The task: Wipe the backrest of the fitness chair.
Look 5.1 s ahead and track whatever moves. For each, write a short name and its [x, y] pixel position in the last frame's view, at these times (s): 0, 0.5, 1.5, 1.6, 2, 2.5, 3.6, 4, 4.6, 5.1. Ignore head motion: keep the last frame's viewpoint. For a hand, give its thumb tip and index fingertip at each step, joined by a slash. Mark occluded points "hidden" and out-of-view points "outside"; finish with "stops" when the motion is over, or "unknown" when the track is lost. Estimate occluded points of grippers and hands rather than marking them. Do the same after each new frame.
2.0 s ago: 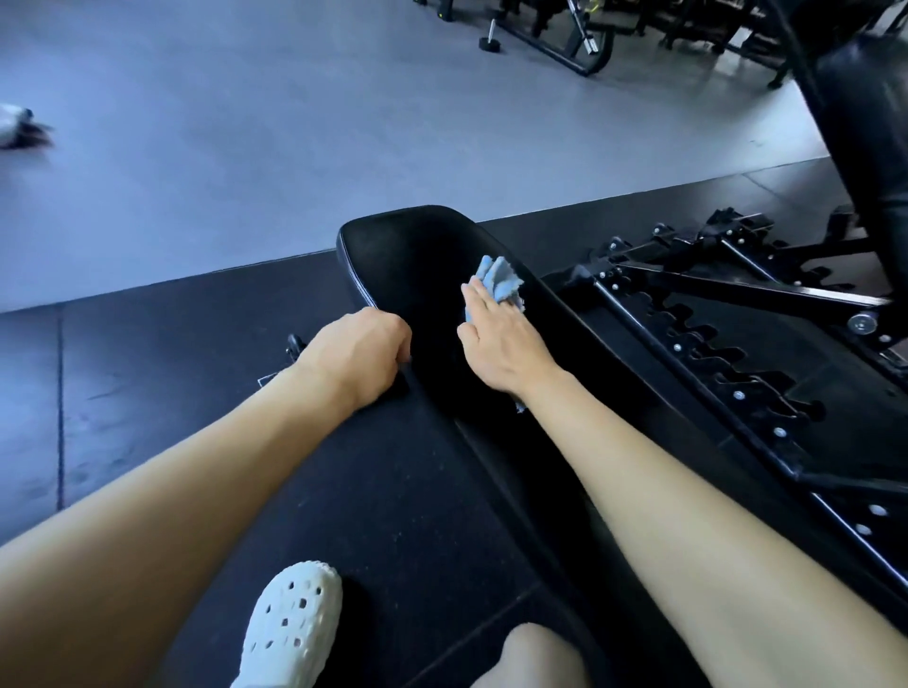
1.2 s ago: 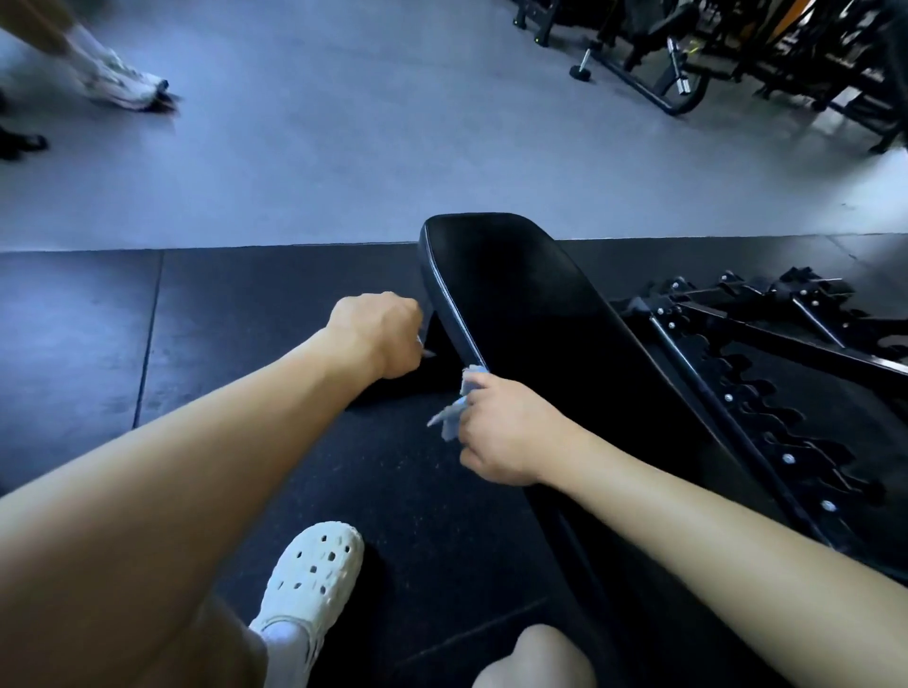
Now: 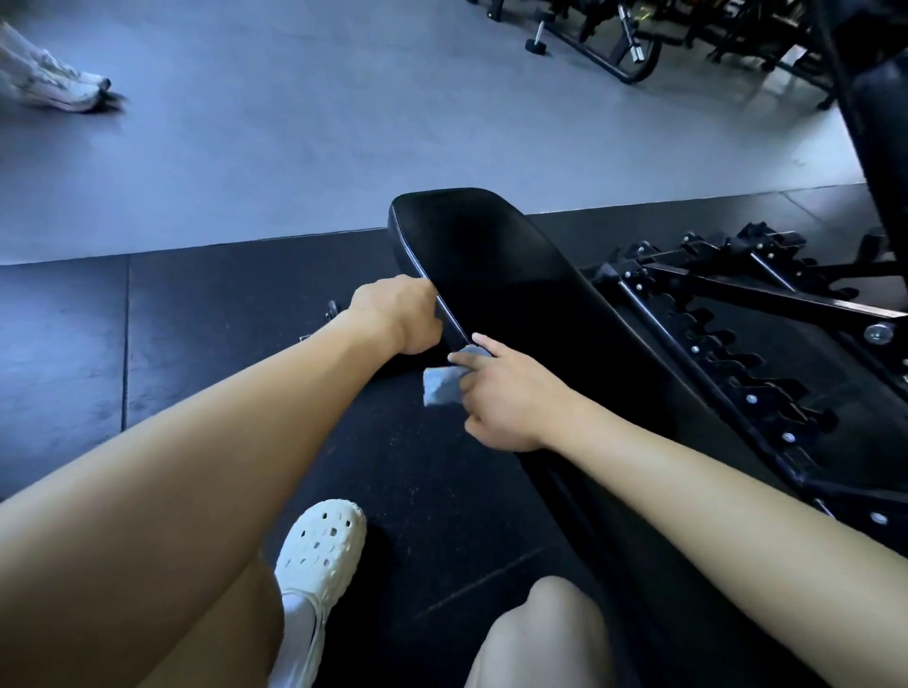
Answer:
blue cleaning cloth: [451, 379] [458, 385] [528, 377] [562, 414] [540, 368] [545, 363] [542, 448] [540, 480] [603, 473] [587, 494]
left hand: [433, 316]/[422, 321] [424, 362]/[412, 372] [469, 355]/[471, 379] [481, 356]/[480, 381] [482, 379]/[489, 404] [496, 381]/[503, 413] unknown
right hand: [470, 415]/[481, 418] [478, 420]/[480, 425] [504, 434]/[508, 399] [523, 456]/[534, 418] [498, 406]/[524, 368] [512, 410]/[535, 369] unknown

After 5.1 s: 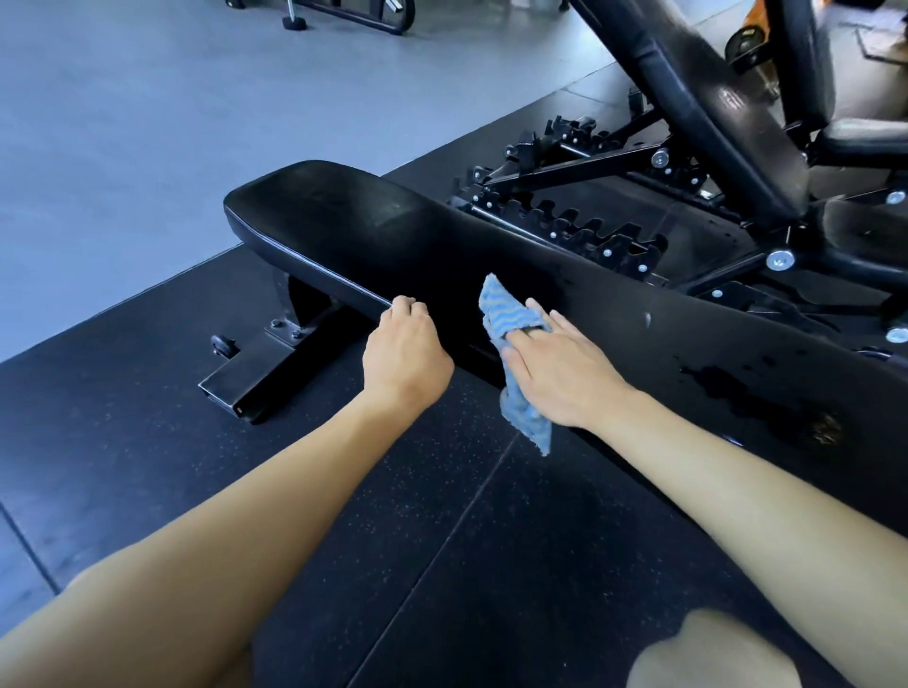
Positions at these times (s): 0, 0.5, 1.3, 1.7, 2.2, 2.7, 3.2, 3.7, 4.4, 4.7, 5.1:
blue cleaning cloth: [512, 355] [507, 354] [461, 329] [523, 349] [575, 311] [550, 279] [541, 279] [581, 296] [569, 320] [572, 292] [628, 311]
left hand: [428, 342]/[419, 314] [421, 359]/[415, 309] [400, 383]/[414, 379] [478, 341]/[478, 337] [531, 310]/[522, 305] [524, 297]/[520, 297] [510, 291]/[507, 291] [539, 288]/[537, 298] [530, 303]/[530, 309] [538, 309]/[536, 314] [560, 308]/[560, 312]
right hand: [511, 341]/[513, 346] [513, 366]/[524, 377] [451, 359]/[479, 360] [520, 355]/[514, 335] [583, 316]/[577, 314] [569, 281]/[562, 272] [554, 289]/[546, 283] [602, 311]/[595, 316] [585, 310]/[579, 310] [576, 298]/[578, 291] [654, 312]/[648, 308]

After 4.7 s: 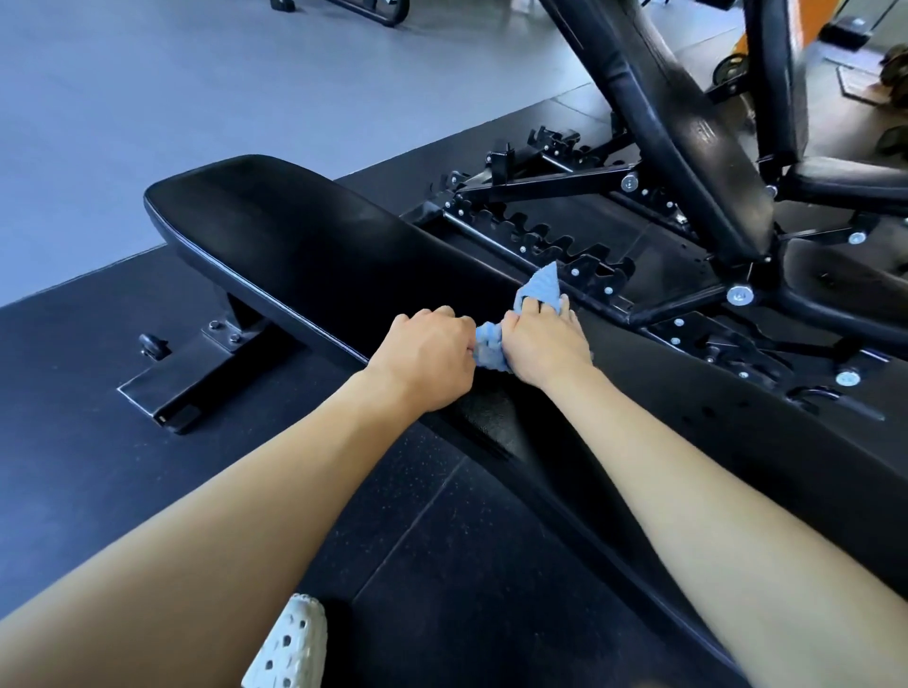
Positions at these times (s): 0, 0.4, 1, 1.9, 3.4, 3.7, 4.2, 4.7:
blue cleaning cloth: [515, 322] [572, 345] [543, 332] [480, 280] [535, 324] [565, 379] [569, 394] [592, 398]
left hand: [467, 343]/[466, 347] [490, 344]/[493, 347] [477, 329]/[479, 328] [485, 309]/[490, 310] [496, 334]/[501, 323] [509, 332]/[513, 322] [505, 345]/[510, 332] [531, 358]/[536, 346]
right hand: [517, 329]/[522, 320] [597, 349]/[594, 343] [565, 336]/[566, 324] [472, 244]/[486, 286] [557, 322]/[553, 319] [575, 376]/[572, 343] [562, 390]/[553, 346] [593, 397]/[588, 363]

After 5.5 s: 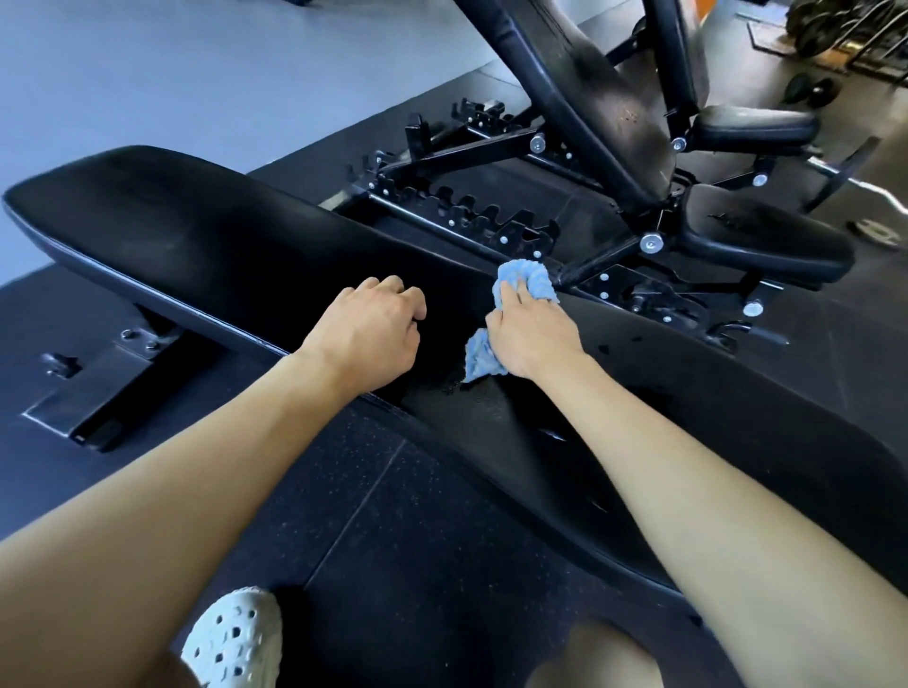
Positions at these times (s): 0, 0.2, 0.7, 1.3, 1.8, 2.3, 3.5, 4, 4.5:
blue cleaning cloth: [508, 315] [454, 316] [369, 304] [324, 309] [331, 306] [414, 344] [428, 378] [373, 474] [473, 508]
left hand: [411, 314]/[420, 304] [372, 316]/[382, 306] [303, 335]/[311, 329] [250, 375]/[260, 360] [256, 340]/[257, 361] [339, 414]/[360, 408] [340, 434]/[356, 417] [332, 430]/[350, 423] [366, 412]/[386, 436]
right hand: [501, 318]/[502, 307] [435, 328]/[444, 301] [320, 325]/[360, 289] [269, 358]/[314, 298] [308, 375]/[320, 319] [421, 433]/[407, 346] [417, 441]/[415, 402] [387, 463]/[388, 469] [476, 504]/[498, 540]

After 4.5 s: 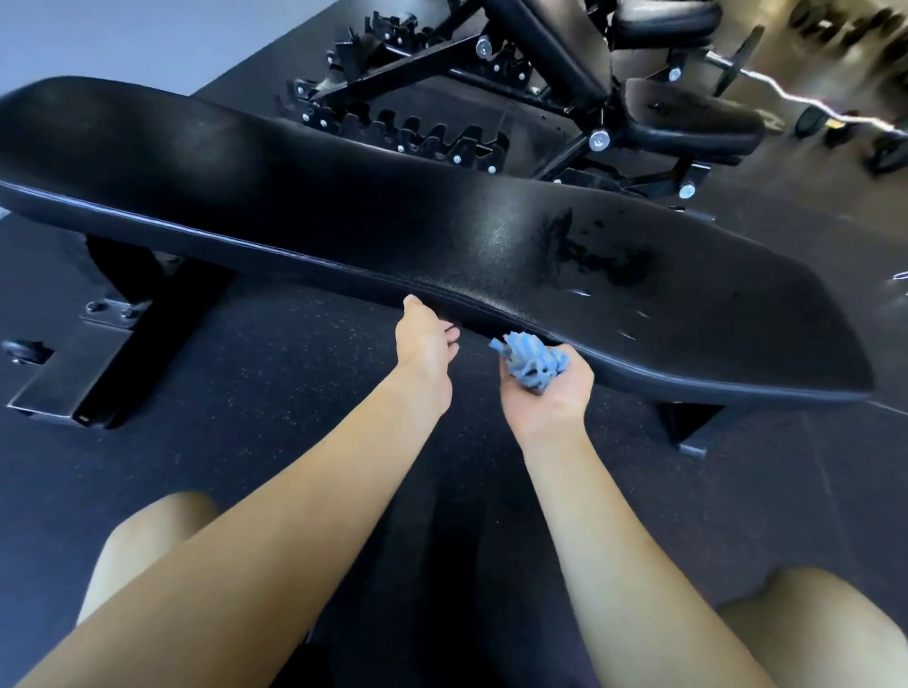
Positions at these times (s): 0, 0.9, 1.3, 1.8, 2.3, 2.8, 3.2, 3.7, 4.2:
blue cleaning cloth: [529, 360] [517, 362] [603, 385] [606, 394] [638, 405] [658, 413] [616, 416] [652, 393] [598, 356]
left hand: [418, 303]/[444, 317] [476, 301]/[488, 330] [498, 304]/[491, 334] [496, 304]/[485, 334] [495, 304]/[482, 336] [493, 310]/[484, 343] [496, 313]/[491, 341] [536, 331]/[534, 357] [546, 326]/[557, 357]
right hand: [531, 357]/[557, 377] [518, 365]/[535, 359] [594, 378]/[607, 382] [606, 402]/[632, 401] [626, 411]/[649, 404] [661, 426]/[687, 422] [612, 420]/[626, 406] [687, 392]/[666, 385] [639, 368]/[615, 387]

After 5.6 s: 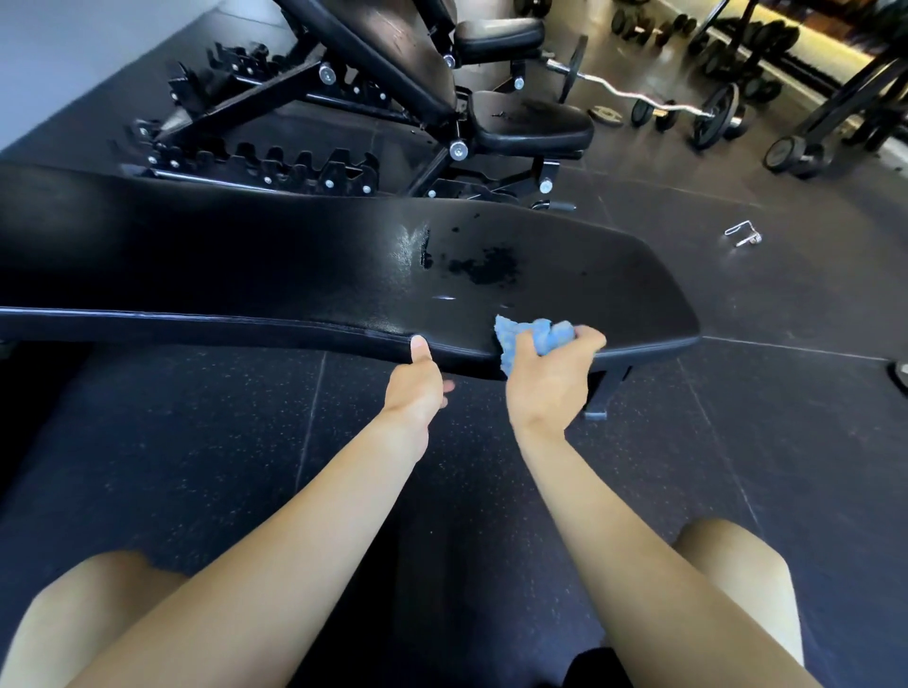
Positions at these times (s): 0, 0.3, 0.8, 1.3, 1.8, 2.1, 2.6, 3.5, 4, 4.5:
blue cleaning cloth: [529, 340] [448, 287] [394, 269] [383, 257] [420, 252] [427, 277] [441, 262] [397, 197] [426, 184] [465, 191]
left hand: [410, 338]/[426, 367] [411, 336]/[429, 366] [380, 344]/[397, 362] [377, 361]/[393, 360] [404, 358]/[419, 359] [411, 331]/[428, 335] [436, 261]/[437, 273] [408, 239]/[407, 249] stops
right hand: [535, 333]/[563, 334] [443, 330]/[434, 302] [399, 308]/[380, 281] [372, 304]/[368, 276] [410, 279]/[414, 273] [446, 294]/[424, 273] [455, 300]/[423, 274] [405, 206]/[407, 219] [408, 202]/[409, 206] [454, 222]/[455, 217]

